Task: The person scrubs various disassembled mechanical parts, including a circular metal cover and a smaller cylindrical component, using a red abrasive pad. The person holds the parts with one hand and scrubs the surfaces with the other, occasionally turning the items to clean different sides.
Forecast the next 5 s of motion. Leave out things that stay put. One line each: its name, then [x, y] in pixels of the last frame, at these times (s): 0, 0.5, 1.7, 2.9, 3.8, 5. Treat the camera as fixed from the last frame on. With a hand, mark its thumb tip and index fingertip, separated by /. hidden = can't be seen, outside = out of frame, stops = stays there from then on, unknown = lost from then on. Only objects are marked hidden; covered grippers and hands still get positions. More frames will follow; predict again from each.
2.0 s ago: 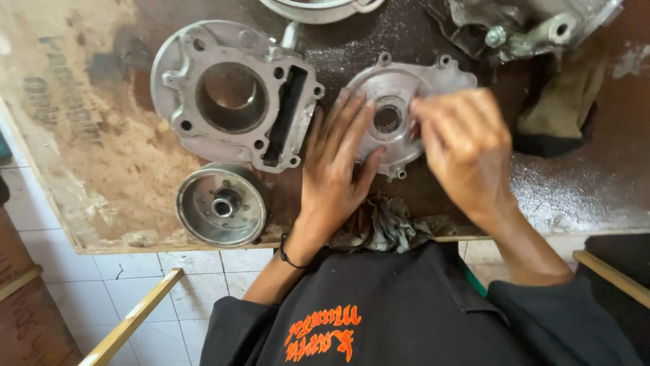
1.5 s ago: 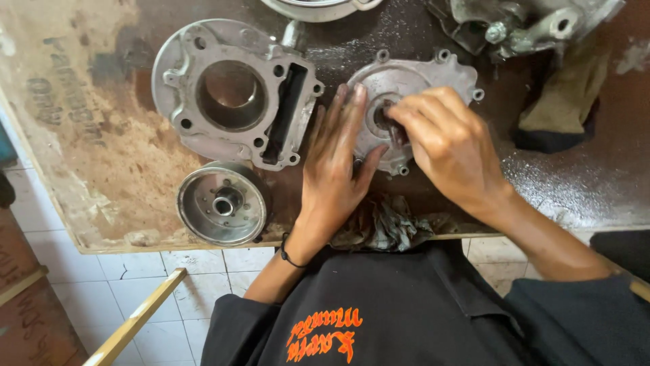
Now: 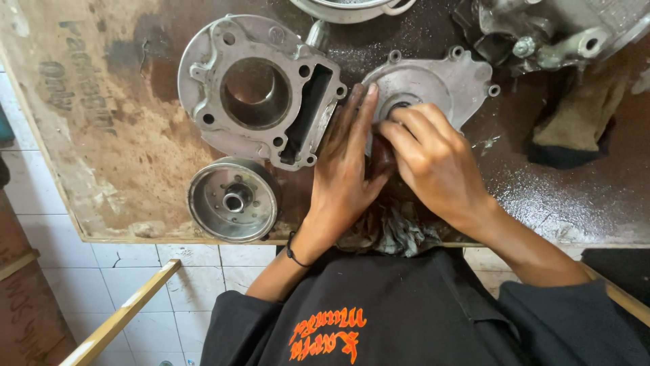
red abrasive pad: [382, 148] [383, 143] [385, 116] [405, 118] [431, 118] [397, 123]
left hand: [391, 164]/[369, 90] [400, 164]/[367, 92] [407, 164]/[367, 92] [404, 164]/[367, 95] [406, 164]/[374, 97] [393, 175]/[366, 101]
right hand: [399, 140]/[386, 125] [402, 130]/[405, 114] [404, 120]/[395, 109] [416, 127]/[423, 124] [440, 126]/[448, 127] [410, 133]/[417, 128]

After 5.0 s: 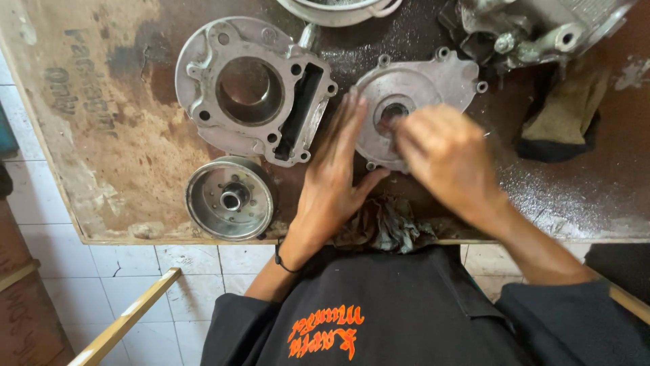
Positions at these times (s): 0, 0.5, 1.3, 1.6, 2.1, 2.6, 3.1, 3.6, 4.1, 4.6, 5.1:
round silver metal engine cover: [407, 110] [407, 104] [405, 109] [416, 115] [426, 128] [414, 131] [414, 133] [415, 132] [409, 128] [419, 129] [413, 129]
red abrasive pad: [389, 123] [387, 103] [383, 88] [365, 157] [373, 154] [382, 151] [416, 134] [432, 121] [398, 138] [358, 113] [349, 111]
left hand: [387, 173]/[357, 100] [381, 174]/[347, 102] [370, 170]/[341, 98] [369, 181]/[345, 94] [357, 170]/[353, 103] [352, 167]/[334, 127] [407, 207]/[420, 190] [401, 193]/[409, 179] [403, 189]/[404, 185] [393, 193]/[411, 180] [398, 200]/[420, 181]
right hand: [401, 132]/[407, 128] [398, 112]/[400, 105] [392, 100]/[397, 91] [381, 164]/[372, 150] [386, 156]/[380, 155] [411, 161]/[390, 145] [439, 143]/[424, 132] [462, 132]/[442, 115] [415, 158]/[405, 143] [376, 127]/[365, 114] [364, 127]/[354, 121]

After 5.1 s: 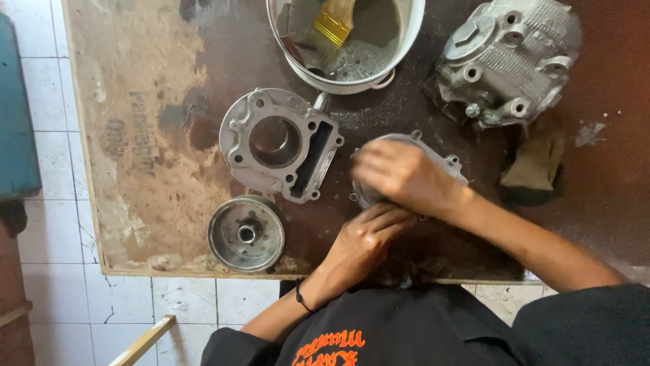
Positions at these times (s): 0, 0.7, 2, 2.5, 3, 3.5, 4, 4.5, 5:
round silver metal engine cover: [406, 177] [404, 175] [409, 166] [408, 165] [400, 172] [412, 162] [400, 171] [408, 166] [395, 173]
red abrasive pad: [355, 161] [363, 156] [354, 175] [358, 166] [376, 126] [360, 176] [382, 131] [361, 176] [370, 143]
left hand: [395, 236]/[414, 220] [400, 235]/[421, 211] [407, 233]/[417, 221] stops
right hand: [367, 174]/[359, 169] [382, 163]/[369, 153] [372, 187]/[361, 180] [379, 181]/[368, 172] [396, 134]/[381, 134] [379, 182]/[371, 181] [404, 140]/[398, 144] [390, 181]/[383, 181] [383, 153]/[375, 139]

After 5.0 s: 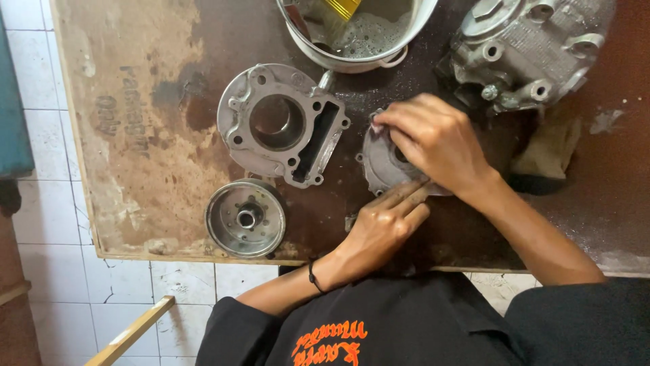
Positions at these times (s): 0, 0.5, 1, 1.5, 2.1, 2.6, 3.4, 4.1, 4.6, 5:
round silver metal engine cover: [403, 157] [418, 148] [405, 159] [420, 153] [408, 158] [406, 160] [416, 161] [413, 157] stops
red abrasive pad: [378, 124] [366, 160] [381, 118] [369, 156] hidden hidden [430, 163] [407, 158] [388, 185] [409, 152]
left hand: [415, 222]/[423, 205] [411, 223]/[422, 210] [418, 226]/[426, 211] [415, 225]/[423, 216] [415, 224]/[423, 213] [416, 227]/[424, 214] [393, 210]/[393, 182] [395, 202]/[380, 163] [394, 200]/[381, 165] [398, 200]/[383, 167]
right hand: [391, 135]/[383, 119] [385, 170]/[376, 158] [392, 131]/[384, 119] [386, 169]/[377, 161] [412, 138]/[397, 137] [405, 156]/[389, 148] [442, 168]/[439, 155] [422, 166]/[414, 155] [408, 192]/[397, 180] [424, 161]/[416, 147]

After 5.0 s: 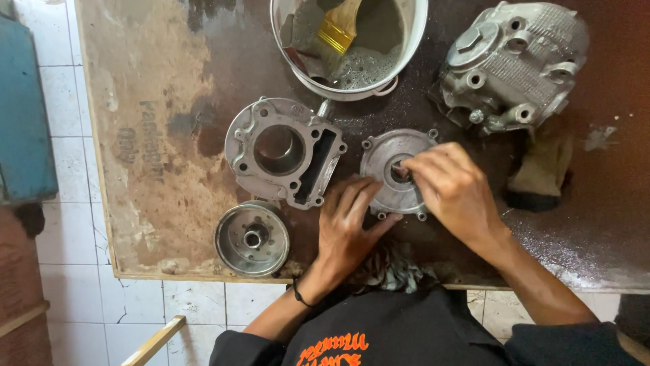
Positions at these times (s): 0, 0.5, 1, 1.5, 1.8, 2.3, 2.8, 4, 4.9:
red abrasive pad: [402, 169] [379, 204] [415, 169] [440, 182] [448, 191] [430, 213] [478, 207] [401, 195] [404, 192]
left hand: [394, 215]/[378, 184] [388, 218]/[376, 180] [391, 214]/[376, 180] [391, 213]/[376, 182] [393, 213]/[377, 182] [393, 211]/[378, 182] [393, 212]/[379, 186] [409, 221]/[393, 159] [406, 220]/[384, 153]
right hand: [418, 177]/[408, 164] [398, 216]/[384, 203] [435, 179]/[422, 168] [459, 188]/[444, 178] [464, 199]/[456, 187] [444, 223]/[441, 211] [488, 206]/[486, 197] [416, 203]/[411, 191] [421, 200]/[415, 186]

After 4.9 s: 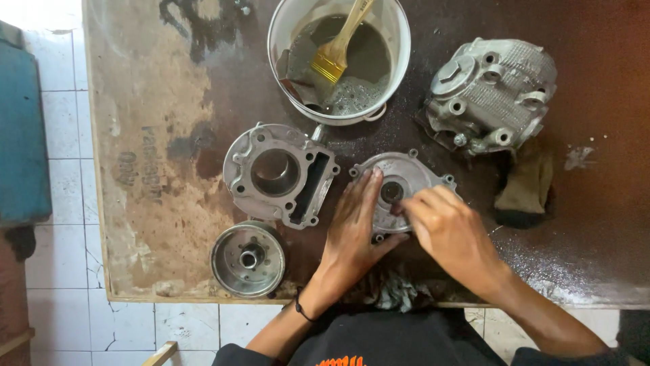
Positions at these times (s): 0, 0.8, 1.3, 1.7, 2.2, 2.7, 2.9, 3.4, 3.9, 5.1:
red abrasive pad: [397, 208] [384, 216] [398, 192] [399, 187] [381, 195] [376, 218] [401, 191] [383, 187] [370, 214] [486, 198]
left hand: [399, 236]/[375, 173] [392, 234]/[375, 174] [401, 236]/[376, 176] [402, 237]/[374, 174] [399, 236]/[376, 177] [398, 238]/[375, 175] [401, 236]/[376, 175] [398, 236]/[372, 172] [392, 234]/[365, 169] [379, 238]/[350, 192]
right hand: [413, 216]/[407, 203] [402, 227]/[393, 211] [411, 203]/[405, 190] [411, 195]/[407, 183] [396, 202]/[388, 195] [394, 228]/[386, 217] [414, 200]/[408, 187] [403, 200]/[391, 189] [387, 223]/[379, 215] [483, 203]/[481, 193]

